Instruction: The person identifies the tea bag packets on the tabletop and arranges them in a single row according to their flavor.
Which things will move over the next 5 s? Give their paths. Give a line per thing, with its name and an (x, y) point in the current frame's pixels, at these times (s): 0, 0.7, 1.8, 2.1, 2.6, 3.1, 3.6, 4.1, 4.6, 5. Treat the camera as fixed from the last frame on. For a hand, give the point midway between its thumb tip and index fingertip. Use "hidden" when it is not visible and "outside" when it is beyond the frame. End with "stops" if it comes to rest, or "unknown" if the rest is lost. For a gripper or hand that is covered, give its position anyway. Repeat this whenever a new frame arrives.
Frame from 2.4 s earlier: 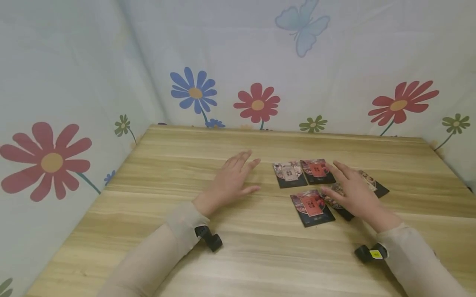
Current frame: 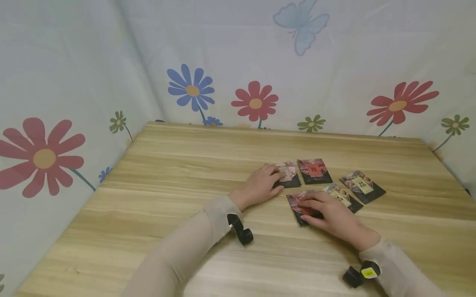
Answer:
pink and black tea packet: (284, 175) (279, 177) (263, 186) (259, 189) (254, 192) (249, 195) (244, 197) (241, 197) stops
left hand: (279, 179) (273, 181) (256, 190) (252, 194) (247, 197) (243, 200) (237, 202) (235, 203) stops

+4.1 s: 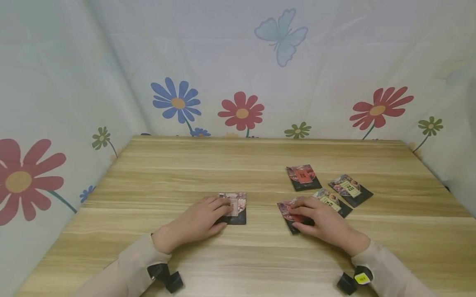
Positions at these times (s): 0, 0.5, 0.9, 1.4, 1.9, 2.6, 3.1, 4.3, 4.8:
red and black tea packet: (296, 216) (296, 215) (295, 214) (294, 214) (293, 213) (289, 212) (284, 210) (268, 207) (264, 207)
right hand: (285, 216) (285, 215) (284, 216) (281, 217) (280, 218) (275, 216) (270, 214) (252, 211) (248, 211)

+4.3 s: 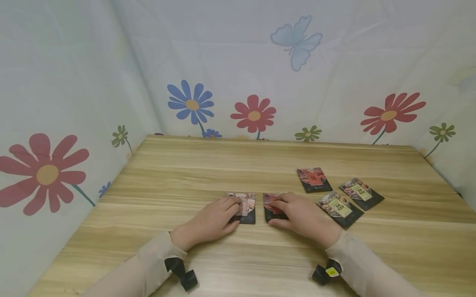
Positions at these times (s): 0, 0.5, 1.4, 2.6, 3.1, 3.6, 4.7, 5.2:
red and black tea packet: (314, 180) (314, 180) (314, 180) (313, 180) (314, 180) (312, 182) (306, 184) (304, 186)
right hand: (264, 211) (260, 211) (255, 210) (302, 180) (303, 183) (302, 184) (297, 187) (294, 189)

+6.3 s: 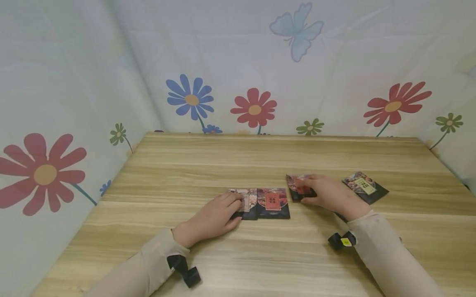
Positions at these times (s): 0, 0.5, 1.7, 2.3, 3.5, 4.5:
red and black tea packet: (302, 188) (301, 192) (302, 199) (302, 201) stops
right hand: (292, 191) (292, 196) (292, 204) (292, 206) (319, 199) (334, 205)

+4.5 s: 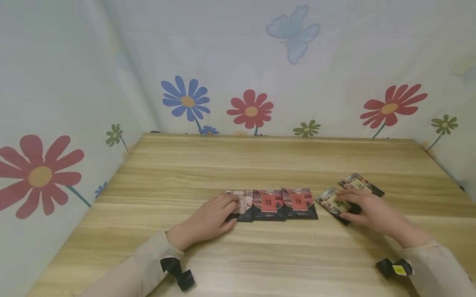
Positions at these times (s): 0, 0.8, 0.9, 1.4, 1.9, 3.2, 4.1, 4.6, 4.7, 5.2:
right hand: (330, 205) (327, 207) (327, 207) (325, 205) (323, 203) (316, 202) (317, 201) (318, 198) (318, 197) (329, 192)

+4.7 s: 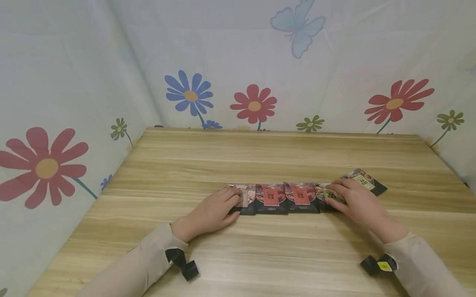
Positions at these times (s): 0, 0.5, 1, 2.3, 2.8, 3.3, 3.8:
yellow and black tea packet: (364, 184) (364, 184) (364, 184) (364, 189) (363, 192) (363, 197) hidden
right hand: (320, 193) (331, 188) (343, 185) (348, 188) (347, 191) (346, 195) unknown

